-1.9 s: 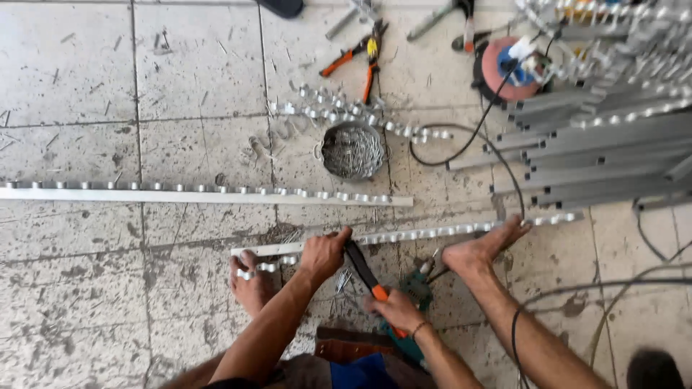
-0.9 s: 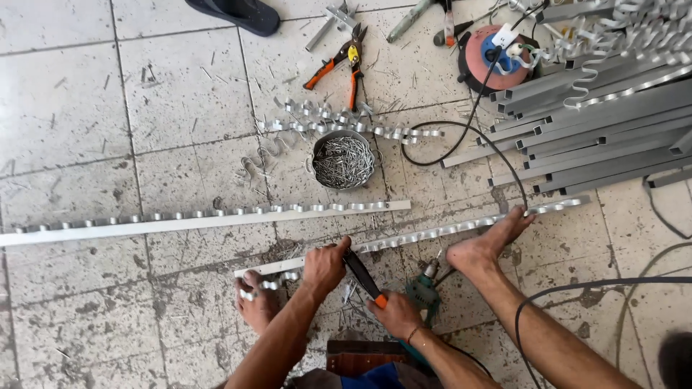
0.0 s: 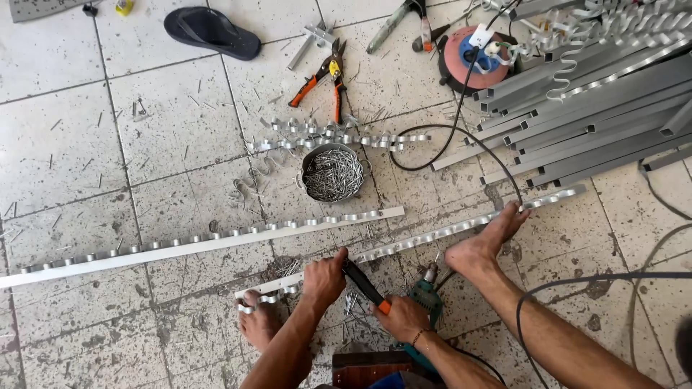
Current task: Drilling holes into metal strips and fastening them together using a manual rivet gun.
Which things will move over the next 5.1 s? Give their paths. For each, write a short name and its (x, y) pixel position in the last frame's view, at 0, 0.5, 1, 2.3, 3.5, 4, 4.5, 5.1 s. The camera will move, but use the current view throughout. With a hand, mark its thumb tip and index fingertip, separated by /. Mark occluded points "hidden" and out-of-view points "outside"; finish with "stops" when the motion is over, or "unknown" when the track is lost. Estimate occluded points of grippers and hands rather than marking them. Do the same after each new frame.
rivet gun with orange handles: (375, 297) (377, 296) (371, 298) (380, 290) (390, 291) (388, 293) (402, 298) (395, 311)
left hand: (334, 268)/(341, 257) (340, 260)/(339, 250) (344, 261)/(341, 257) (327, 272)/(337, 264) (340, 274)/(346, 265) (342, 273)/(347, 264) (368, 261)/(366, 247) (309, 283)/(309, 274)
right hand: (373, 308)/(389, 322) (379, 314)/(395, 318) (371, 310)/(389, 323) (392, 314)/(403, 315) (400, 316)/(414, 316) (397, 309)/(409, 308) (407, 330)/(418, 330) (391, 351)/(393, 359)

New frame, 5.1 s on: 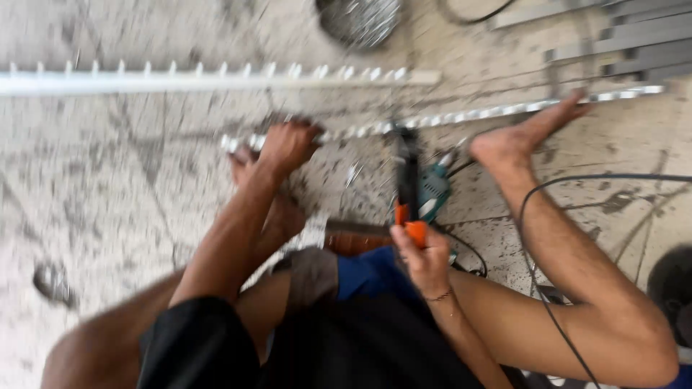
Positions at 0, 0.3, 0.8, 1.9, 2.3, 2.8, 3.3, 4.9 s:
rivet gun with orange handles: (409, 194) (423, 213) (397, 218) (378, 198) (363, 203) (351, 214) stops
teal electric drill: (432, 194) (432, 194) (432, 194) (432, 194) (432, 194) (432, 194) (411, 194) (462, 181)
metal bar with wavy strip: (443, 119) (400, 126) (405, 122) (408, 117) (408, 118) (404, 122) (414, 122) (408, 111)
left hand: (310, 147)/(311, 137) (299, 146)/(298, 139) (296, 138)/(301, 134) (333, 132)/(333, 127) (332, 130)/(333, 124) (334, 129)/(333, 118) (331, 133)/(332, 126) (321, 129)/(324, 126)
right hand: (394, 234)/(393, 242) (420, 229)/(433, 186) (407, 216)/(385, 214) (365, 202)/(385, 210) (350, 209)/(379, 213) (396, 197)/(403, 177) (392, 185)/(444, 178) (499, 169)/(449, 168)

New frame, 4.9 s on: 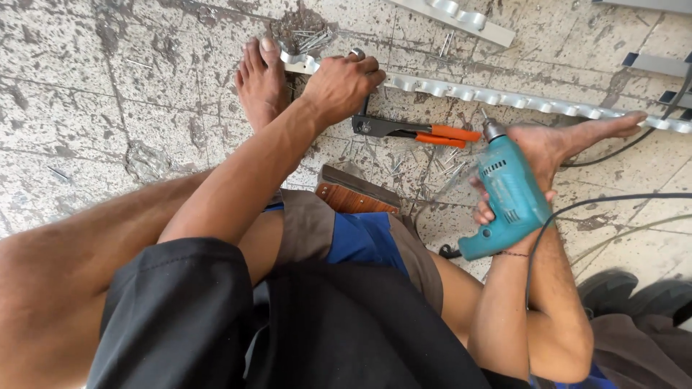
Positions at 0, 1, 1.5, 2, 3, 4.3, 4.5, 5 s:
rivet gun with orange handles: (411, 131) (411, 131) (396, 148) (413, 197) (445, 170) (350, 99) (352, 93) (351, 86)
teal electric drill: (508, 194) (488, 183) stops
left hand: (373, 78)/(376, 76) (404, 67)/(380, 64) unknown
right hand: (553, 196)/(494, 175) (430, 186)/(441, 166) (386, 151)/(388, 142) (430, 170)/(402, 190) (472, 150)/(438, 146) (360, 134)/(367, 104) (359, 134)/(367, 103) (360, 139)/(372, 107)

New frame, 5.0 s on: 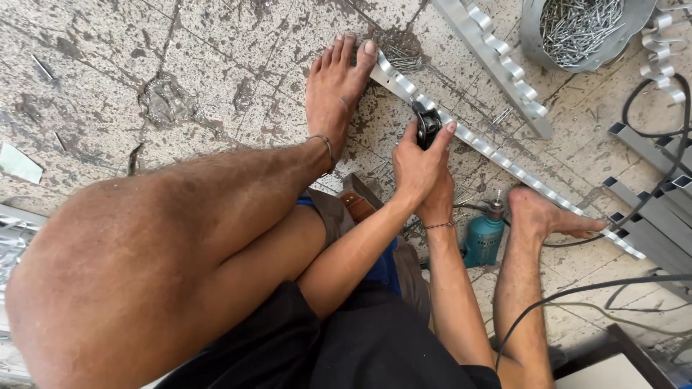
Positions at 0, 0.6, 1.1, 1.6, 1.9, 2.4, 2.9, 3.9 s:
rivet gun with orange handles: (428, 135) (451, 168) (464, 216) (455, 197) (446, 187) (434, 185) (443, 203) (454, 200)
metal bar with wavy strip: (503, 161) (503, 161) (503, 161) (503, 169) (500, 171) (495, 177) (499, 188) (512, 185)
left hand: (458, 125)/(426, 120) (455, 152)/(460, 159) (455, 137)/(464, 130) (441, 127)/(439, 119) (439, 126)/(438, 118) (440, 127)/(443, 120) (447, 141)/(461, 136) (446, 136)/(475, 145)
right hand: (406, 178)/(428, 156) (414, 192)/(439, 175) (469, 210)/(469, 203) (457, 194)/(464, 190) (447, 181)/(454, 183) (433, 180)/(447, 185) (446, 211)/(449, 221) (451, 224)/(453, 245)

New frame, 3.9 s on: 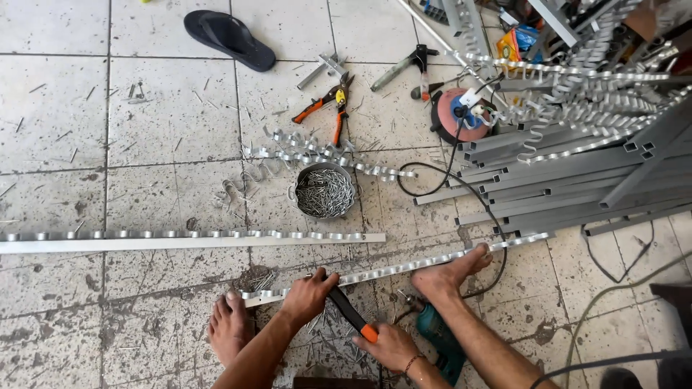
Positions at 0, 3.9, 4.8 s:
metal bar with wavy strip: (400, 268) (402, 283) (405, 271)
left hand: (310, 292)/(331, 280) (325, 299)/(327, 291) (326, 289)/(332, 279)

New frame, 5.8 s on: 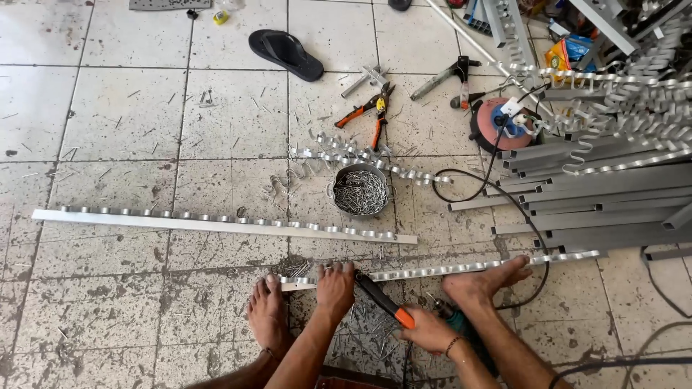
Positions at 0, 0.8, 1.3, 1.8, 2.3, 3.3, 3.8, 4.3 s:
rivet gun with orange handles: (389, 306) (362, 319) (368, 321) (395, 327) (416, 332) (402, 336) (396, 340) (401, 343)
metal bar with wavy strip: (438, 270) (417, 277) stops
left hand: (340, 286)/(347, 266) (368, 296)/(364, 302) (381, 329)/(372, 321) (369, 273)/(381, 294) (347, 216)/(347, 216) (355, 227)/(352, 220) (376, 279)/(379, 269) (372, 279)/(377, 280)
right hand: (395, 335)/(408, 331) (370, 342)/(377, 353) (372, 344)/(378, 356) (481, 266)/(487, 271) (460, 252)/(486, 263) (425, 256)/(503, 258) (400, 331)/(382, 343) (403, 333)/(386, 347)

